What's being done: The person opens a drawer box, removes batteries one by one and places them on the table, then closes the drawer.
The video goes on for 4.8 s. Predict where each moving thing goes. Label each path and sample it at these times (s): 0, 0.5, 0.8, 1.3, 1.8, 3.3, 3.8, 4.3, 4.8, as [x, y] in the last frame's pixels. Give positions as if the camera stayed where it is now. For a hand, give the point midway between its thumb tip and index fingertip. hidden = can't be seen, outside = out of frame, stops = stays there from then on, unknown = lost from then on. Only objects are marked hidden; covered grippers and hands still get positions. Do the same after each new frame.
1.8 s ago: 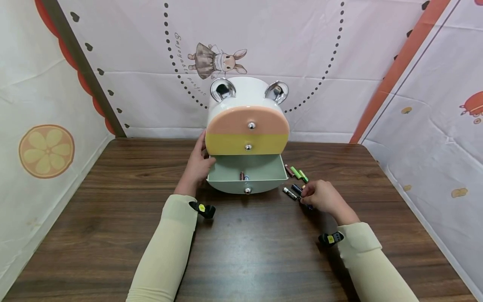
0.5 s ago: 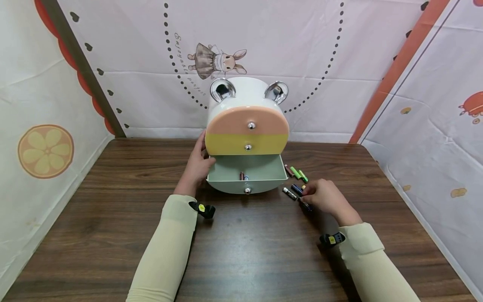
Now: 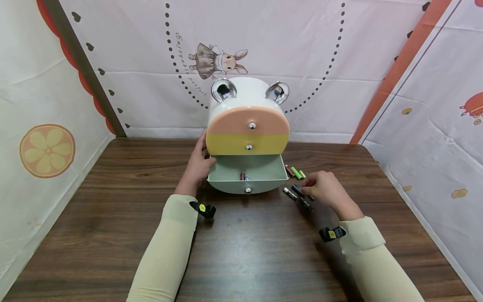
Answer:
right hand: [299, 190] [294, 176] [289, 172] [280, 166] [270, 165] [250, 169] [244, 173] [240, 179] [241, 180]

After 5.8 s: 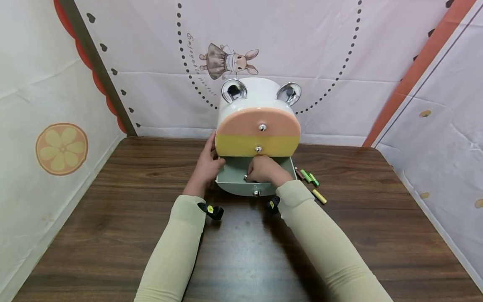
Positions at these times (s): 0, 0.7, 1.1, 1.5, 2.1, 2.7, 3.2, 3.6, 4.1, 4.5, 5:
dark red battery: [247, 179] [249, 176] [252, 174] [259, 173] [267, 175] [278, 178] [286, 182] [292, 185] [302, 190] [310, 194] [318, 199]
right hand: [246, 181] [246, 177] [249, 175] [254, 174] [262, 175] [273, 179] [282, 183] [289, 186] [298, 191] [306, 195] [315, 199]

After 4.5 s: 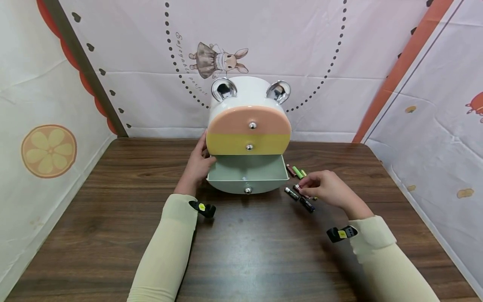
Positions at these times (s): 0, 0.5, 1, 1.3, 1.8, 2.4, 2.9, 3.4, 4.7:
dark red battery: [301, 190] [309, 195] [312, 201] [314, 204] stops
right hand: [297, 191] [306, 196] [309, 200] [311, 203] [312, 204] [312, 204] [312, 196] [306, 184] [279, 170]

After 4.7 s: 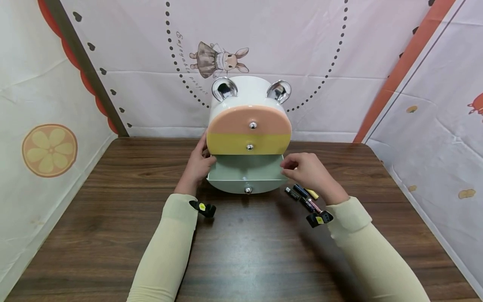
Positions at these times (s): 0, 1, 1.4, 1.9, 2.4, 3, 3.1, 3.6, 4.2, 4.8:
right hand: [279, 170] [263, 170] [260, 173] [260, 176] [255, 184] [246, 184] [244, 183] [242, 180] [239, 179] [248, 175]

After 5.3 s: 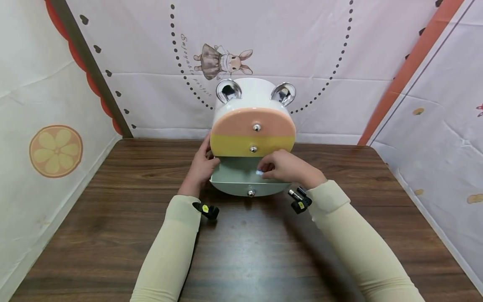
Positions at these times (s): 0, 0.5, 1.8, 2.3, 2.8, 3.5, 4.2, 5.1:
light blue battery: [260, 174] [270, 175] [299, 187] [310, 191] [318, 197] [327, 207] [328, 211] [329, 212]
right hand: [256, 176] [266, 176] [296, 187] [307, 191] [314, 197] [322, 204] [324, 208] [321, 205]

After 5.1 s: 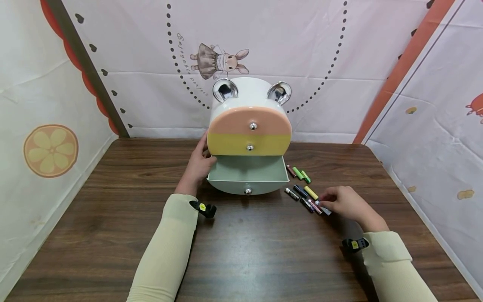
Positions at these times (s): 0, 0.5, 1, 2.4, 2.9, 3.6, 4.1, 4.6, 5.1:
pale green drawer: [248, 180] [248, 180] [248, 180] [248, 180] [248, 179] [249, 174] [249, 168] [248, 164] [248, 161]
right hand: [317, 203] [303, 193] [282, 194] [245, 194] [241, 195] [246, 190] [244, 182] [244, 175] [243, 170]

